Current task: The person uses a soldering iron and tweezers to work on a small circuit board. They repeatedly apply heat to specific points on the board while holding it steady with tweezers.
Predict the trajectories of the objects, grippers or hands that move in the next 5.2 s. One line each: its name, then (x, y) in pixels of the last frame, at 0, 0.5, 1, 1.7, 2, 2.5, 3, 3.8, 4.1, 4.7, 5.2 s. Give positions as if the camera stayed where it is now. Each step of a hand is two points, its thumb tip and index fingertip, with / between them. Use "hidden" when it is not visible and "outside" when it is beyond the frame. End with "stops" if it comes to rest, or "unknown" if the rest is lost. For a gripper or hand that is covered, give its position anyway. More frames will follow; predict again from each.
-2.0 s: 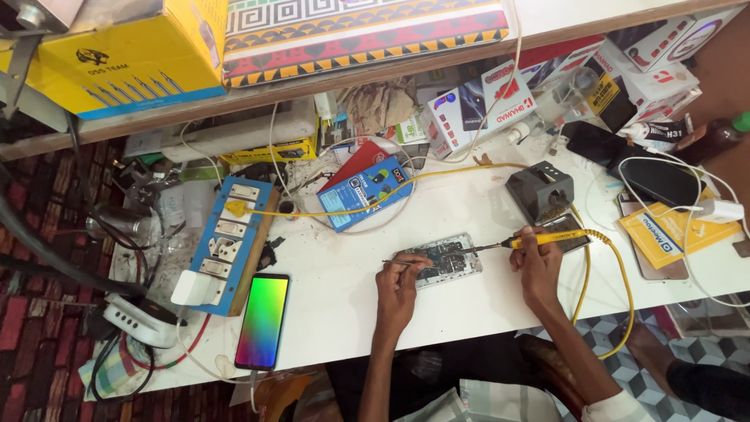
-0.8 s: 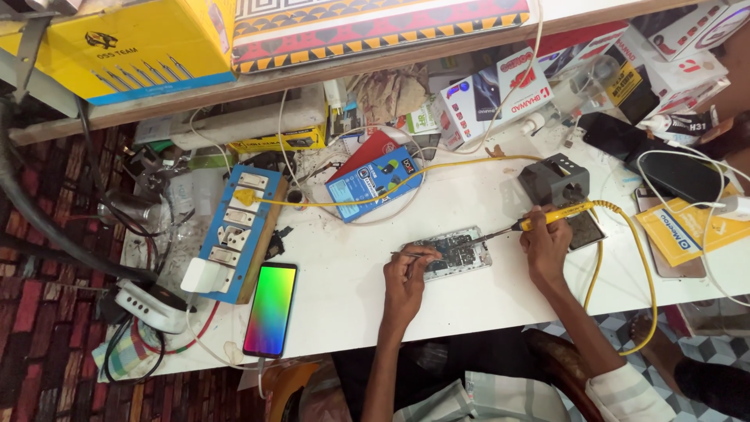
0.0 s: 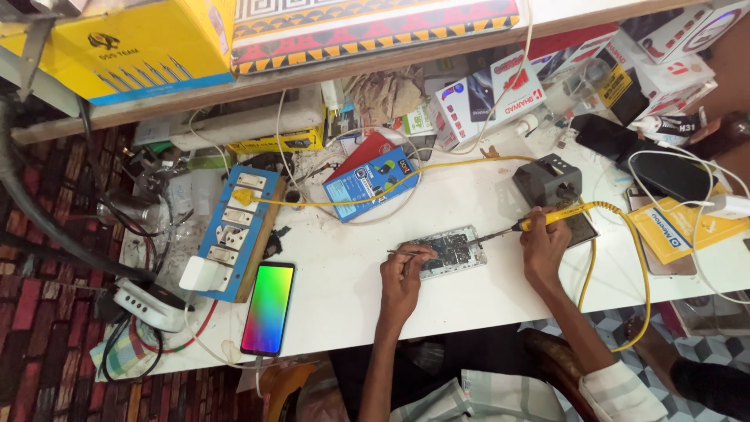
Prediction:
yellow soldering iron: (532, 223) (530, 220) (532, 223) (531, 225) (531, 227) (533, 227) (532, 227) (532, 228) (536, 230) (567, 250) (580, 250)
right hand: (537, 209)/(531, 218) (533, 206)/(524, 219) (539, 210)/(530, 221) (540, 211)/(532, 225) (539, 212)/(532, 225) (543, 211)/(536, 223) (538, 212)/(530, 223) (537, 214)/(529, 225) (541, 216)/(531, 225) (584, 239)/(569, 244) (601, 238)/(576, 247)

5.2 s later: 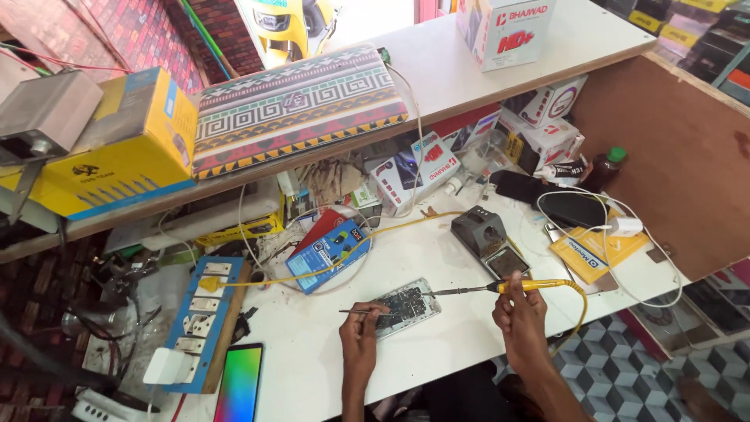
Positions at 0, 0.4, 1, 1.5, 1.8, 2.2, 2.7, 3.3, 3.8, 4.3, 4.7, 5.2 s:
yellow soldering iron: (506, 286) (516, 277) (504, 282) (499, 297) (491, 300) (482, 301) (480, 302) (480, 291) stops
metal tweezers: (364, 312) (362, 315) (362, 319) (360, 293) (358, 293) (364, 316) (365, 314) (363, 316) (358, 315) (365, 318) (356, 317) (345, 328)
left hand: (376, 309)/(384, 310) (373, 311)/(381, 312) (369, 312)/(377, 312) (357, 290)/(361, 288) (365, 287)/(368, 285) (373, 310)/(378, 307) (374, 312)/(380, 306) (370, 310)/(382, 310) (365, 306)/(375, 304) (375, 312)/(381, 310) (364, 311)/(368, 306) (356, 331)/(349, 325)
right hand: (517, 272)/(504, 284) (523, 269)/(516, 283) (512, 278)/(497, 281) (518, 288)/(499, 291) (495, 289)/(486, 296) (479, 291)/(474, 296) (476, 291)/(472, 299) (475, 282)/(472, 291) stops

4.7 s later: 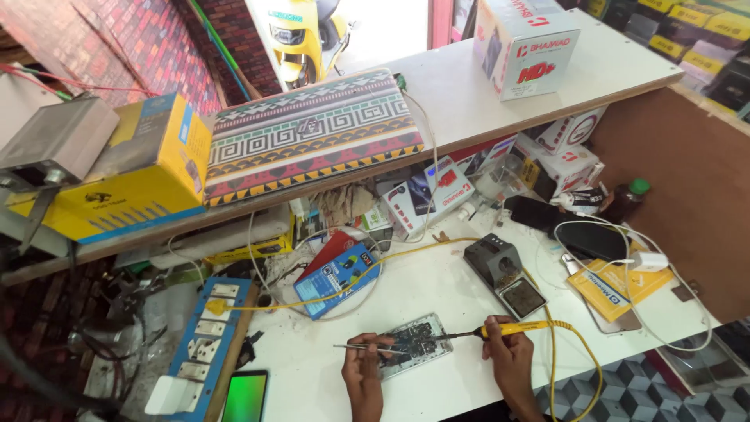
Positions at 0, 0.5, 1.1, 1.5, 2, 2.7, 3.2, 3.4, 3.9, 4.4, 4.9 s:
metal tweezers: (364, 348) (353, 359) (358, 331) (377, 340) (356, 365) (378, 339) (381, 350) stops
left hand: (372, 343)/(377, 337) (364, 363)/(357, 355) (356, 329)/(365, 317) (376, 335)/(390, 319) (350, 362)/(359, 340) (383, 335)/(389, 325) (381, 342)/(389, 335) (386, 343)/(390, 337) (382, 343)/(388, 338) (379, 342)/(386, 337) (391, 347)/(388, 340)

